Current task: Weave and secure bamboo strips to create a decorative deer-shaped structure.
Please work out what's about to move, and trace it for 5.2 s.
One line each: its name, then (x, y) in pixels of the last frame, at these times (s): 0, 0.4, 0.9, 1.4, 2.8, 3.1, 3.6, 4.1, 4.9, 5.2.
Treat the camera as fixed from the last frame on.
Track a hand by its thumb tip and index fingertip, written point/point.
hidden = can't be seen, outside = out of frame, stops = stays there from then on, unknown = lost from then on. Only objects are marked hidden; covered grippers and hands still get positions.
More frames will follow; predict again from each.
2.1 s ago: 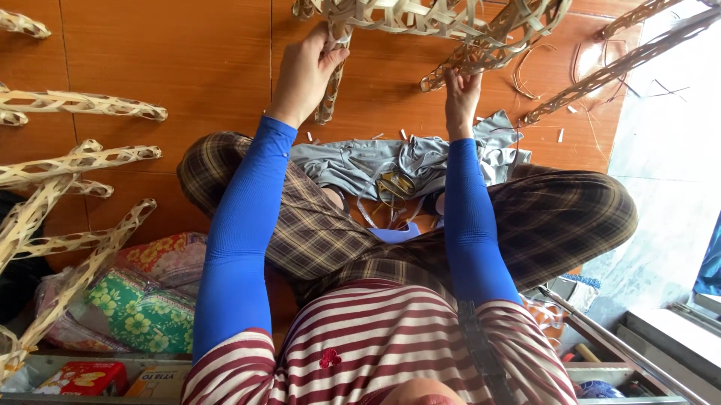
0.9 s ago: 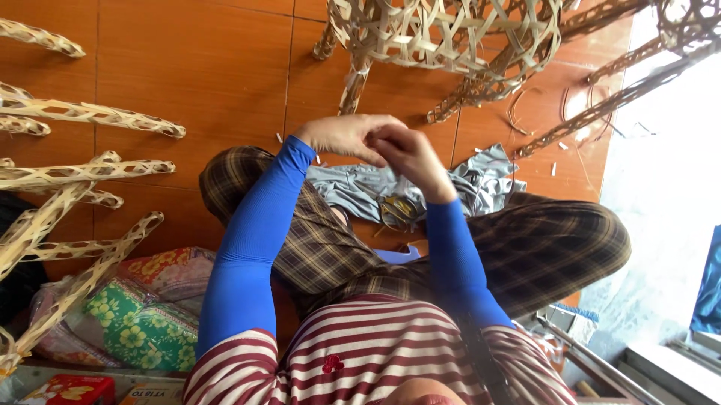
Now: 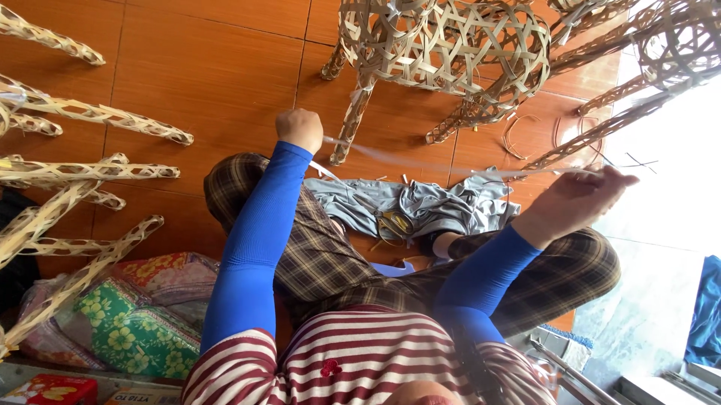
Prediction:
woven bamboo deer frame: (445, 47) (445, 47) (445, 47) (445, 47) (476, 66) (483, 66) (483, 64) (478, 60) stops
white plastic ribbon: (417, 163) (401, 142) (391, 144) (406, 134) (392, 154) (398, 162) (384, 152) (405, 162) (404, 153) (400, 152)
left hand: (314, 126)/(311, 129) (371, 173)/(381, 143) (387, 144)/(388, 125) (388, 134)/(383, 143) (385, 64)/(383, 51) (387, 62)/(388, 51) (389, 60)/(392, 47) (387, 58)/(390, 42) (385, 66)/(386, 53) (385, 69)/(391, 54)
right hand: (628, 179)/(616, 169) (421, 155)/(414, 156) (398, 150)/(395, 155) (411, 144)/(419, 126) (415, 69)/(407, 54) (408, 70)/(405, 42) (415, 63)/(399, 57) (401, 66)/(403, 34) (395, 63)/(388, 55) (399, 65)/(387, 54)

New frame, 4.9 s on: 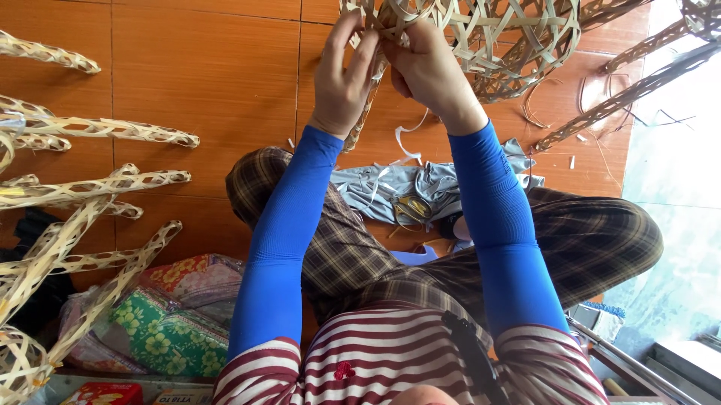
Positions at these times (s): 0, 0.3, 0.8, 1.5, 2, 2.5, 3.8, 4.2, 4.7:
woven bamboo deer frame: (471, 34) (467, 29) (474, 35) (468, 47) (451, 37) (445, 43) (449, 44) (440, 44) (434, 50)
white plastic ribbon: (403, 137) (399, 137) (403, 138) (406, 140) (385, 97) (389, 125) (376, 152) (375, 152) (355, 133)
left hand: (372, 45)/(372, 30) (373, 48)/(377, 31) (373, 42)/(372, 31) (368, 65)/(363, 60) (370, 92)/(364, 91) (388, 85)/(389, 76) (371, 89)/(371, 79) (378, 99)/(365, 107) (380, 92)/(374, 95)
right hand: (382, 41)/(373, 33) (387, 42)/(372, 32) (385, 49)/(385, 31) (410, 56)/(413, 53) (396, 60)/(404, 70) (402, 99)/(395, 85) (385, 82)/(390, 72) (400, 65)/(406, 68) (389, 92)/(395, 90)

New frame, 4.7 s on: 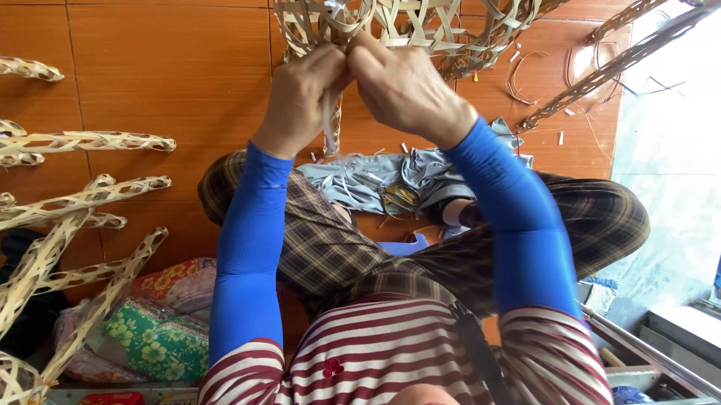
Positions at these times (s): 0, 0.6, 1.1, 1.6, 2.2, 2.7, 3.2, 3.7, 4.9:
woven bamboo deer frame: (406, 23) (411, 19) (410, 15) (413, 6) (411, 2) (425, 55) (331, 95) (335, 95) outside
white plastic ribbon: (329, 118) (390, 99) (436, 86) (414, 109) (423, 104) (347, 138) (360, 119) (361, 133) (300, 143)
yellow-handled scissors: (399, 198) (399, 198) (399, 198) (399, 198) (399, 198) (399, 198) (406, 193) (410, 190) (374, 127)
left hand: (352, 72)/(346, 76) (351, 65)/(350, 53) (348, 59)/(350, 45) (338, 48)/(328, 32) (336, 50)/(333, 49) (342, 47)/(326, 56) (324, 56)/(313, 55) (329, 51)/(326, 44) (325, 53)/(325, 57)
right hand: (360, 72)/(366, 69) (357, 75)/(366, 73) (361, 55)/(360, 45) (351, 58)/(343, 37) (370, 23)/(369, 21) (328, 182)/(319, 165) (390, 202)/(390, 197) (393, 204)/(396, 199) (397, 132)/(369, 105)

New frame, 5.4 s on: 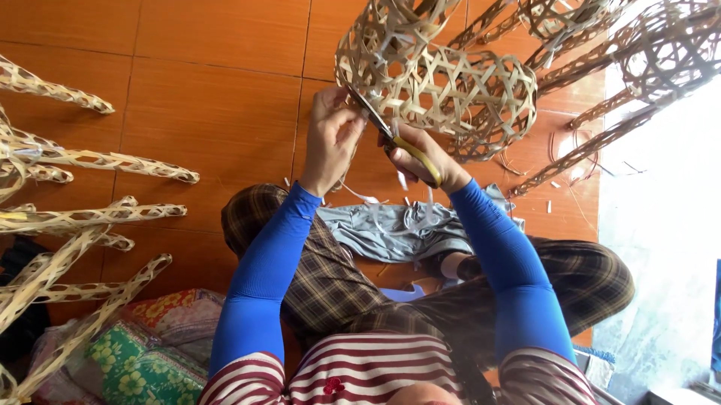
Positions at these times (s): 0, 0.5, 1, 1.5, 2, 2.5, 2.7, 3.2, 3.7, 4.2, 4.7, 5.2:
woven bamboo deer frame: (437, 88) (437, 91) (430, 95) (334, 104) (431, 100) (423, 105) (422, 104) (343, 89) (332, 88) (333, 85) (335, 85) (338, 93)
white plastic ribbon: (389, 158) (411, 241) (459, 180) stops
yellow-handled scissors: (394, 139) (409, 244) (409, 237) stops
left hand: (363, 115)/(361, 120) (354, 167)/(339, 160) (357, 144)/(351, 132) (385, 167)/(383, 148) (360, 148)/(352, 133) (355, 136)/(348, 119) (356, 135)/(349, 117) (393, 140)/(388, 134) (403, 94)/(402, 81) (395, 96)/(387, 93) (400, 92)/(396, 85) (398, 87)/(406, 87)
right hand: (394, 156)/(382, 147) (400, 249)/(406, 240) (453, 151)/(469, 135) (388, 165)/(400, 137) (413, 151)/(421, 140) (417, 148)/(429, 127) (414, 153)/(431, 131) (382, 160)/(397, 135) (389, 155)/(394, 145) (390, 156)/(394, 149) (388, 159)/(393, 151) (397, 184)/(404, 168)

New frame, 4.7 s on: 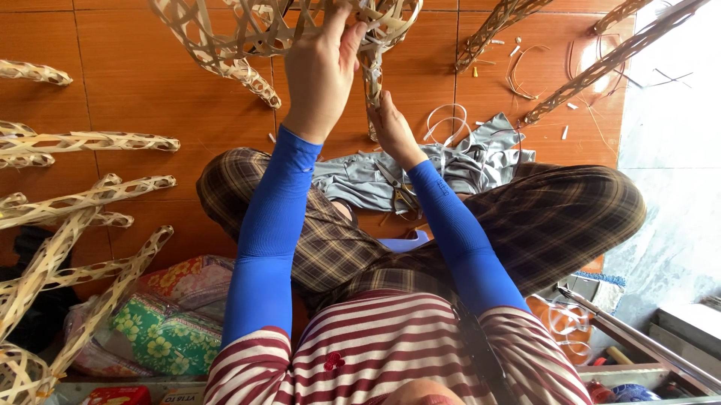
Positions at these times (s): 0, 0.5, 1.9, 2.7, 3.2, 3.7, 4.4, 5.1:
woven bamboo deer frame: (287, 25) (285, 36) (278, 9) (289, 2) (288, 6) (286, 11) stops
white plastic ribbon: (447, 125) (447, 125) (453, 146) (495, 109) (412, 120) (387, 128) (351, 121) (386, 123)
left hand: (365, 25)/(360, 16) (360, 18)/(372, 18) (356, 21)/(373, 10) (376, 20)/outside (374, 21)/(368, 19) (393, 32)/(390, 24) (389, 43)/(380, 51) (374, 34)/(363, 38)
right hand: (369, 109)/(375, 99) (386, 136)/(391, 117) (447, 128)/(463, 127) (424, 8)/(429, 18) (407, 9)/outside (401, 34)/(403, 34) (394, 43)/(399, 32) (414, 25)/(411, 13)

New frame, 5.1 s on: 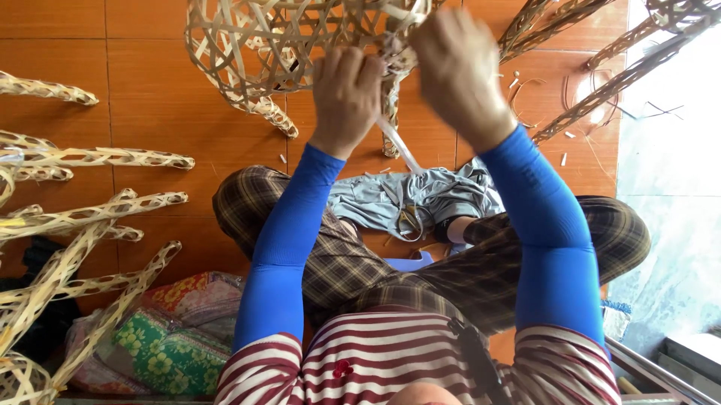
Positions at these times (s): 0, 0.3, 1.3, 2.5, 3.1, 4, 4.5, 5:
woven bamboo deer frame: (304, 43) (304, 46) (307, 46) (301, 52) (298, 54) (297, 78) (300, 53) (302, 34)
white plastic ribbon: (397, 144) (384, 140) (419, 121) (473, 130) (460, 128) (444, 119) (408, 115) (389, 149)
yellow-handled scissors: (406, 219) (406, 219) (406, 219) (406, 219) (406, 219) (406, 219) (406, 204) (408, 202)
left hand: (380, 64)/(369, 67) (402, 74)/(394, 77) (401, 71)/(403, 56) (389, 63)/(381, 54) (386, 71)/(380, 72) (395, 73)/(383, 70) (406, 68)/(395, 42) (385, 57)/(376, 48)
right hand: (416, 57)/(414, 47) (416, 38)/(428, 45) (407, 84)/(417, 84) (408, 72)/(397, 63) (417, 33)/(421, 37) (385, 232)/(385, 231) (400, 218)/(401, 219) (403, 210)/(406, 209)

